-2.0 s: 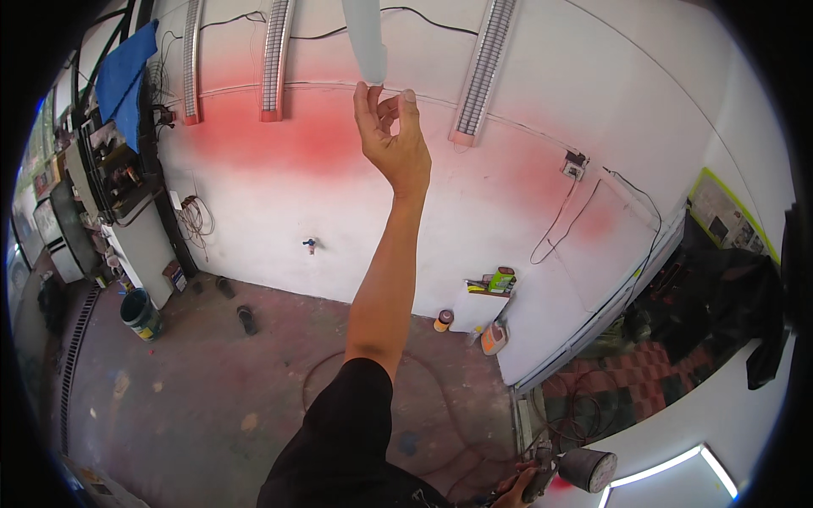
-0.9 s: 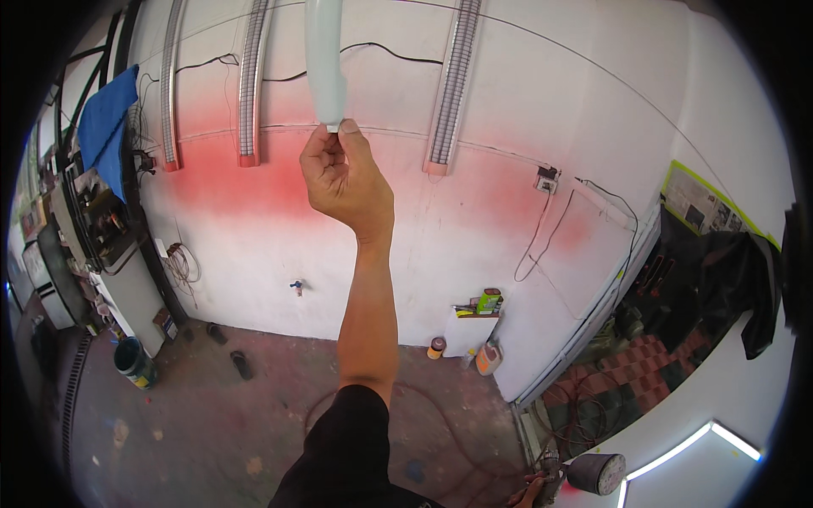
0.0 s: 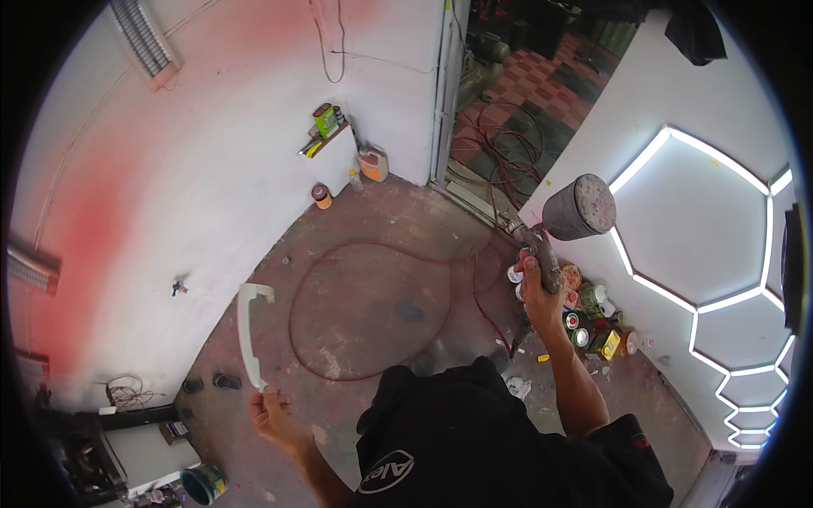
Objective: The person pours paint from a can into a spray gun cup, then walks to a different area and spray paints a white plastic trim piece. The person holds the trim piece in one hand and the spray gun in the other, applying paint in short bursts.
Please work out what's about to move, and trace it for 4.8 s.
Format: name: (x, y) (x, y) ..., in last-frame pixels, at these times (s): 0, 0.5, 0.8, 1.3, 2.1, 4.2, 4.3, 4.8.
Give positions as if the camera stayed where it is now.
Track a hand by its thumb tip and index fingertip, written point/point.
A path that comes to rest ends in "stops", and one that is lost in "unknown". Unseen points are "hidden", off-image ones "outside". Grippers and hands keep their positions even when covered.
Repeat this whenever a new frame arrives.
white plastic door handle trim: (244, 333) (390, 224) (442, 168) (487, 113) (533, 84) (668, 135) (668, 133) (665, 124)
metal spray gun with paint cup: (539, 236) (556, 236) (537, 196) (543, 136) (608, 119) (606, 86) (621, 94) (655, 111)
red air hose: (475, 286) (495, 215) (499, 180) (516, 132) (550, 101) (603, 80) (607, 79) (626, 89)
left hand: (265, 391)/(264, 390) (376, 262)/(376, 264) (429, 191)/(429, 193) (478, 123)/(477, 126) (522, 84)/(522, 86) (662, 123)/(660, 125) (661, 122)/(659, 124) (657, 114)/(655, 115)
right hand: (528, 259)/(520, 255) (543, 247)/(540, 244) (525, 204)/(526, 204) (531, 138)/(531, 144) (601, 116)/(594, 121) (608, 81)/(604, 85) (620, 88)/(616, 91) (654, 108)/(647, 109)

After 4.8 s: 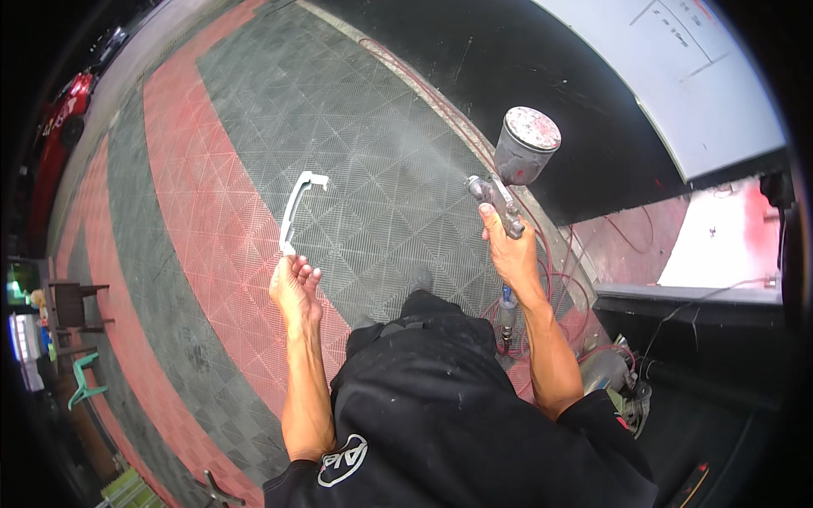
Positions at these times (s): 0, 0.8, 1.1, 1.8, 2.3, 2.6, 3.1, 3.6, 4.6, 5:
white plastic door handle trim: (291, 207) (307, 182) (313, 178) (312, 185) (310, 190) (309, 191) (300, 195) (293, 206) (292, 213) (295, 213)
metal spray gun with paint cup: (495, 190) (465, 190) (427, 198) (391, 187) (401, 164) (385, 191) (368, 230) (355, 237) (354, 238) (346, 234)
red air hose: (559, 286) (550, 266) (530, 251) (516, 250) (515, 251) (510, 249) (509, 259) (502, 260) (488, 265) (486, 263)
left hand: (288, 254)/(294, 254) (293, 233)/(303, 236) (296, 233)/(305, 238) (295, 247)/(305, 249) (292, 253)/(302, 257) (291, 252)/(301, 255) (288, 252)/(298, 253) (289, 251)/(288, 254) (284, 252)/(279, 254) (289, 253)/(281, 253)
right hand: (483, 204)/(481, 223) (457, 216)/(459, 218) (423, 235)/(427, 226) (387, 217)/(389, 223) (389, 189)/(397, 204) (381, 221)/(384, 228) (371, 261)/(376, 257) (357, 271)/(367, 262) (352, 269)/(361, 267) (345, 264)/(359, 265)

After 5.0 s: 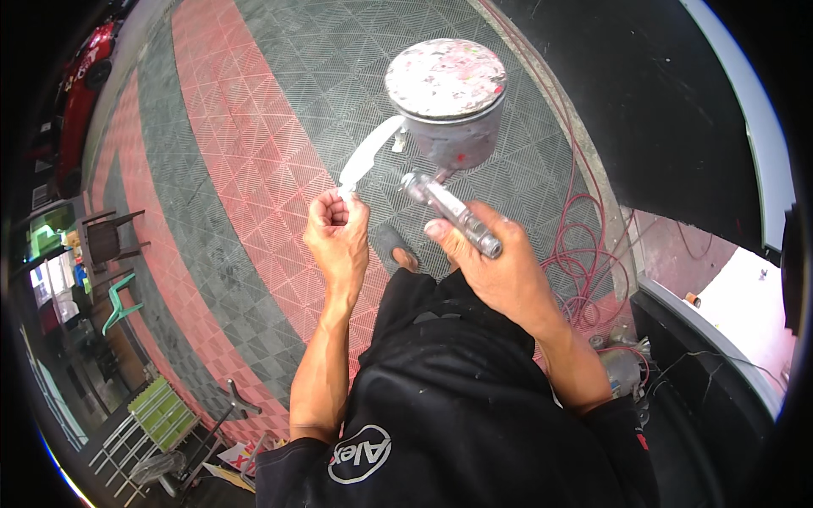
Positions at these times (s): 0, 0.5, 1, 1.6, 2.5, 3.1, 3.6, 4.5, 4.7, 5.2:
white plastic door handle trim: (368, 147) (380, 164) (329, 134) (301, 125) (333, 169) (346, 187) (346, 192) (339, 208) (313, 190) (317, 192)
metal spray gun with paint cup: (436, 190) (444, 208) (515, 130) (468, 166) (400, 196) (403, 182) (388, 182) (446, 114) (442, 130) (377, 246)
red air hose: (582, 267) (571, 260) (583, 251) (572, 269) (539, 256) (488, 318) (492, 320) (536, 310) (541, 328) (544, 272)
left hand: (357, 193)/(346, 191) (371, 188)/(360, 177) (307, 195)/(313, 195) (282, 208)/(290, 206) (333, 185)/(320, 178) (336, 208)/(330, 208) (323, 240)/(318, 232) (300, 259)/(290, 255) (292, 253)/(277, 250) (304, 245)/(288, 239)
right hand: (432, 229)/(442, 226) (443, 239)/(455, 228) (490, 161)/(492, 151) (448, 195)/(447, 185) (398, 234)/(420, 210) (379, 214)/(413, 216) (382, 202)/(424, 226) (430, 137)/(458, 164) (425, 154)/(446, 177) (388, 286)/(402, 273)

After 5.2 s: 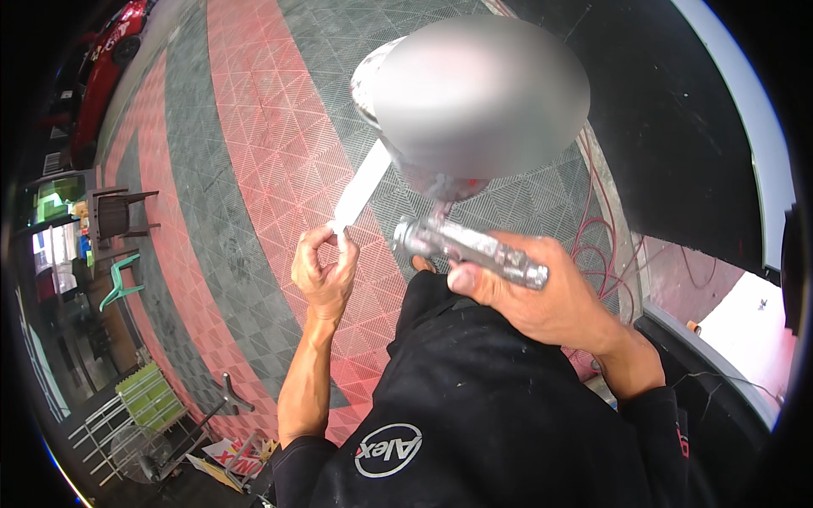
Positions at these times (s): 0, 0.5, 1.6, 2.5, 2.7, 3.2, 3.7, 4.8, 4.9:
white plastic door handle trim: (363, 182) (372, 188) (371, 175) (350, 166) (346, 164) (330, 164) (319, 156) (368, 207) (369, 210)
metal spray gun with paint cup: (441, 232) (508, 132) (572, 186) (482, 193) (466, 184) (460, 188) (433, 210) (441, 230) (427, 221)
red air hose: (594, 267) (583, 324) (574, 336) (615, 270) (599, 276) (595, 272) (604, 269) (547, 336) (526, 331)
left hand: (343, 233)/(330, 224) (343, 253)/(326, 247) (325, 241)/(326, 235) (325, 239)/(329, 238) (328, 235)/(334, 239) (321, 235)/(326, 234) (313, 239)/(321, 234) (338, 254)/(340, 248) (338, 260)/(340, 253)
right hand: (454, 270)/(458, 263) (503, 153)/(504, 179) (545, 196)/(530, 198) (488, 234)/(484, 215) (459, 223)/(463, 211) (454, 221)/(456, 207) (439, 245)/(441, 221) (447, 265)/(462, 255) (433, 255)/(442, 240)

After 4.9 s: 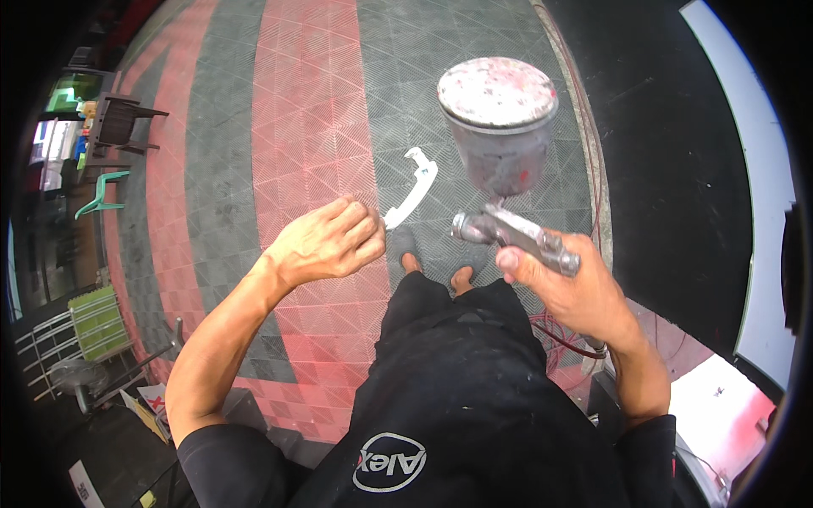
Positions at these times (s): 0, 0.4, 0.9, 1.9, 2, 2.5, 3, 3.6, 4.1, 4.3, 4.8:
white plastic door handle trim: (417, 192) (415, 202) (411, 196) (410, 188) (401, 184) (413, 184) (404, 173) (413, 151) (368, 155) (369, 163) (368, 170)
metal spray gun with paint cup: (493, 222) (502, 151) (468, 191) (510, 168) (501, 179) (460, 210) (458, 224) (567, 188) (598, 196) (582, 174) (579, 183)
red air hose: (559, 349) (556, 328) (561, 326) (572, 337) (572, 336) (598, 289) (597, 306) (614, 312) (631, 352) (621, 359) (636, 358)
left hand: (366, 232)/(372, 226) (364, 243)/(366, 240) (362, 238)/(367, 231) (362, 225)/(364, 216) (367, 219)/(367, 207) (394, 206)/(392, 196) (387, 193)/(381, 192) (361, 201)/(365, 202) (327, 215)/(332, 211) (327, 220)/(335, 214) (327, 230)/(339, 217)
right hand: (497, 256)/(494, 244) (490, 173)/(504, 193) (463, 208)/(504, 258) (506, 187)/(504, 206) (497, 204)/(491, 215) (462, 237)/(472, 243) (455, 255)/(458, 252) (551, 202)/(539, 215) (626, 227)/(570, 213) (602, 196)/(567, 226) (603, 214)/(551, 199)

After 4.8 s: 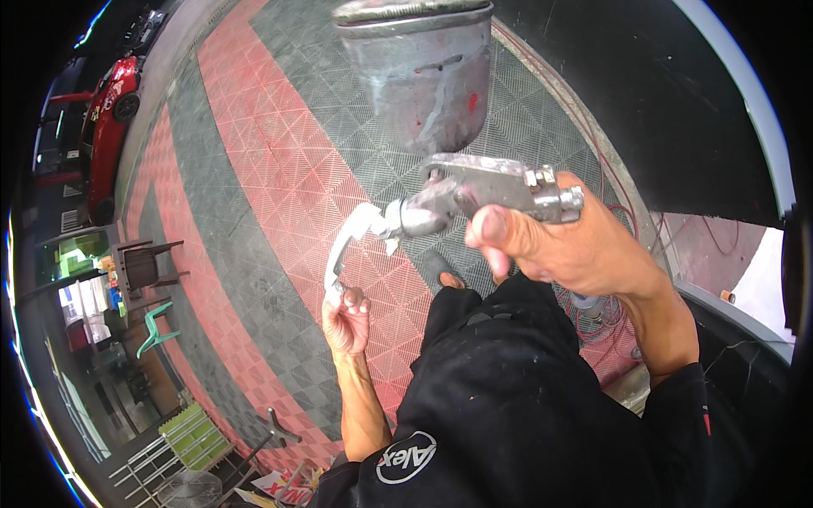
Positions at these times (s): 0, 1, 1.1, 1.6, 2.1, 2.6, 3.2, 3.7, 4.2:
white plastic door handle trim: (343, 237) (328, 229) (325, 227) (320, 235) (311, 231) (352, 230) (365, 241) (374, 202) (413, 205)
metal spray gun with paint cup: (448, 188) (439, 254) (455, 216) (455, 200) (454, 278) (431, 305) (501, 139) (463, 215) (600, 212)
red air hose: (600, 328) (603, 289) (601, 287) (610, 274) (599, 283) (574, 292) (567, 325) (549, 346) (613, 307)
left hand: (334, 300)/(339, 286) (334, 296)/(339, 292) (332, 299)/(337, 293) (333, 314)/(341, 306) (327, 303)/(331, 297) (354, 288)/(340, 285) (355, 302)/(341, 304) (351, 249)/(347, 244) (365, 242)/(354, 236)
right hand: (466, 214)/(447, 211) (449, 294)/(455, 268) (455, 258)/(462, 241) (469, 247)/(465, 223) (472, 317)/(470, 285) (447, 340)/(445, 312) (495, 165)/(499, 175) (462, 251)/(469, 225) (585, 220)/(579, 229)

